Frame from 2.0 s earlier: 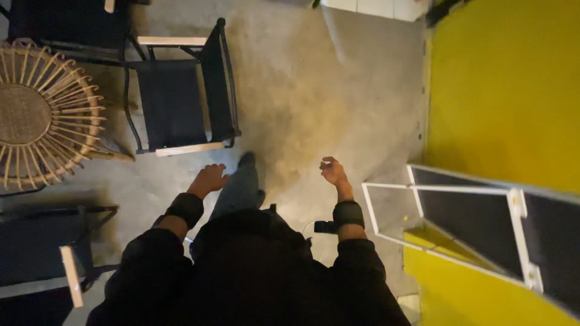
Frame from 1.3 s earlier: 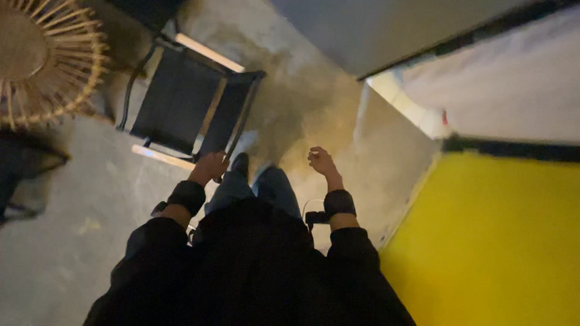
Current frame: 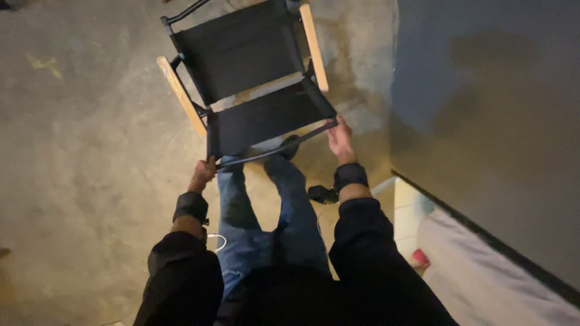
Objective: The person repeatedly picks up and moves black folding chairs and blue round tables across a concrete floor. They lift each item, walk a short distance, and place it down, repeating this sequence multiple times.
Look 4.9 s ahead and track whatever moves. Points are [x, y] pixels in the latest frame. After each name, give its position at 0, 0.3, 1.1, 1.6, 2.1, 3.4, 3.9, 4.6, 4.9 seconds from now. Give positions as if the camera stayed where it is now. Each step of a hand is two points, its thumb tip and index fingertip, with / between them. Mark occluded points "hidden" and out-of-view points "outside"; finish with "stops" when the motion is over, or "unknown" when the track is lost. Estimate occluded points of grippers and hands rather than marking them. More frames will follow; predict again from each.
black folding chair with wooden armrests: [249, 86] [244, 76] [257, 92] [215, 90] [157, 90] [113, 72] [116, 80] stops
left hand: [215, 154]/[217, 169] [198, 149]/[196, 138] [162, 98]/[152, 109] [104, 77]/[94, 85] [25, 57]/[14, 58] outside outside [9, 146]/[23, 129] [51, 191]/[69, 182]
right hand: [340, 115]/[335, 115] [328, 113]/[327, 111] [295, 183]/[291, 178] [232, 192]/[231, 186] [157, 196]/[159, 188] [87, 176]/[92, 168] [69, 183]/[79, 177] [107, 249]/[116, 242] [139, 266]/[143, 258]

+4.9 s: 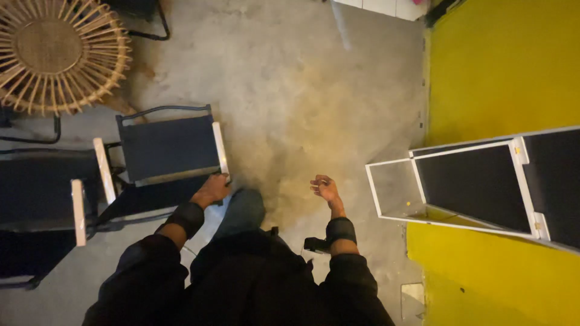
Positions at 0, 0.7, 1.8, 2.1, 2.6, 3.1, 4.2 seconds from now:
black folding chair with wooden armrests: [136, 14] [136, 14] [136, 14] [136, 14] [136, 14] [136, 14] outside
left hand: [231, 185]/[230, 178] [259, 95]/[251, 90] [246, 8]/[236, 12] outside outside/[187, 4] outside outside
right hand: [319, 179]/[315, 177] [336, 83]/[329, 85] outside outside outside outside outside

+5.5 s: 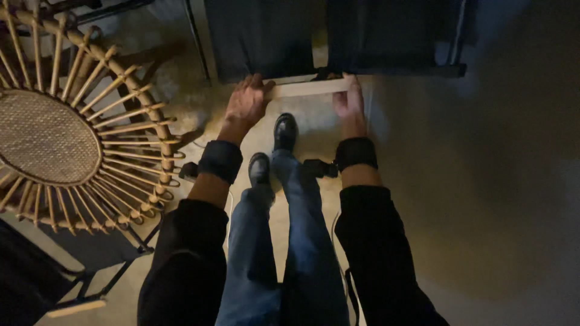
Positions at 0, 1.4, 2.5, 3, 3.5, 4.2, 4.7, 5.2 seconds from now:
black folding chair with wooden armrests: [317, 36] outside outside outside hidden hidden hidden hidden
left hand: [268, 100]/[273, 82] [218, 273]/[225, 252] outside outside outside outside outside outside
right hand: [352, 74]/[347, 74] [308, 259]/[314, 246] outside outside outside outside outside outside

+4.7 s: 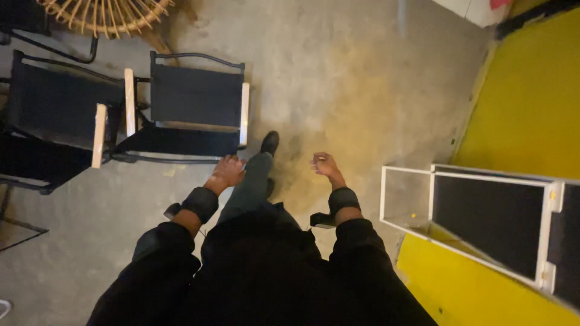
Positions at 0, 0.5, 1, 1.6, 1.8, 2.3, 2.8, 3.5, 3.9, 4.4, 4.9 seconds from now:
black folding chair with wooden armrests: [192, 110] [192, 110] [195, 113] [200, 121] [199, 120] [218, 122] [251, 91] [281, 29] [283, 6] [279, 7] [275, 28]
left hand: [244, 172]/[244, 161] [201, 194]/[201, 184] [144, 165]/[137, 152] [134, 152]/[130, 165] [137, 152]/[134, 168] [154, 153]/[152, 153] [190, 119]/[187, 121] [231, 50]/[228, 69] [246, 30]/[248, 48] [254, 42]/[258, 58] [254, 56]/[255, 73]
right hand: [314, 157]/[312, 152] [278, 176]/[277, 175] [245, 165]/[248, 167] [241, 162]/[243, 173] [243, 157]/[251, 168] [267, 161]/[273, 173] [302, 137]/[304, 150] [340, 65]/[347, 79] [354, 20]/[364, 33] [357, 1]/[366, 12] [354, 27]/[358, 28]

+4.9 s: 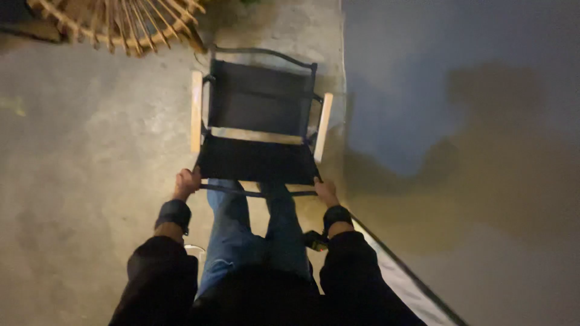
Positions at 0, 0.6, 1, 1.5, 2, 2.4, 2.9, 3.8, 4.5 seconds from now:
black folding chair with wooden armrests: [258, 122] [250, 118] [235, 129] [256, 72] stops
left hand: [200, 165]/[194, 179] [186, 177]/[183, 190] [174, 192]/[165, 199] [224, 165]/[223, 165] [228, 144]/[226, 136] [218, 168]/[220, 158] [171, 199]/[179, 190] [47, 259]/[57, 246] outside
right hand: [314, 177]/[320, 176] [312, 174]/[317, 181] [293, 188]/[297, 193] [314, 122]/[314, 118] [314, 150]/[316, 147] [302, 203]/[298, 203] [248, 256]/[250, 255] [157, 303]/[163, 298] [78, 325]/[86, 316]

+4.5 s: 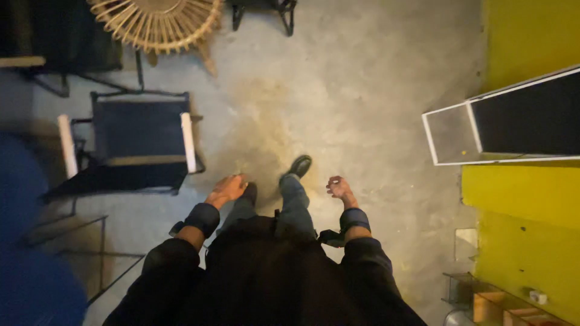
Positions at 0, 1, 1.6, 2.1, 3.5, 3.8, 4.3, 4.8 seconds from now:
black folding chair with wooden armrests: [131, 147] [131, 147] [131, 147] [152, 148] [214, 170] [229, 154] [241, 128] [251, 109]
left hand: [247, 184]/[243, 182] [178, 271]/[177, 263] [98, 234]/[97, 233] [74, 195]/[69, 199] [153, 216]/[152, 223] [176, 201]/[176, 212] [204, 174]/[204, 189] [235, 157]/[238, 171]
right hand: [331, 182]/[328, 179] [267, 236]/[268, 231] [212, 208]/[216, 204] [203, 188]/[210, 192] [261, 210]/[266, 224] [283, 195]/[290, 207] [299, 146]/[307, 156] [311, 100]/[322, 108]

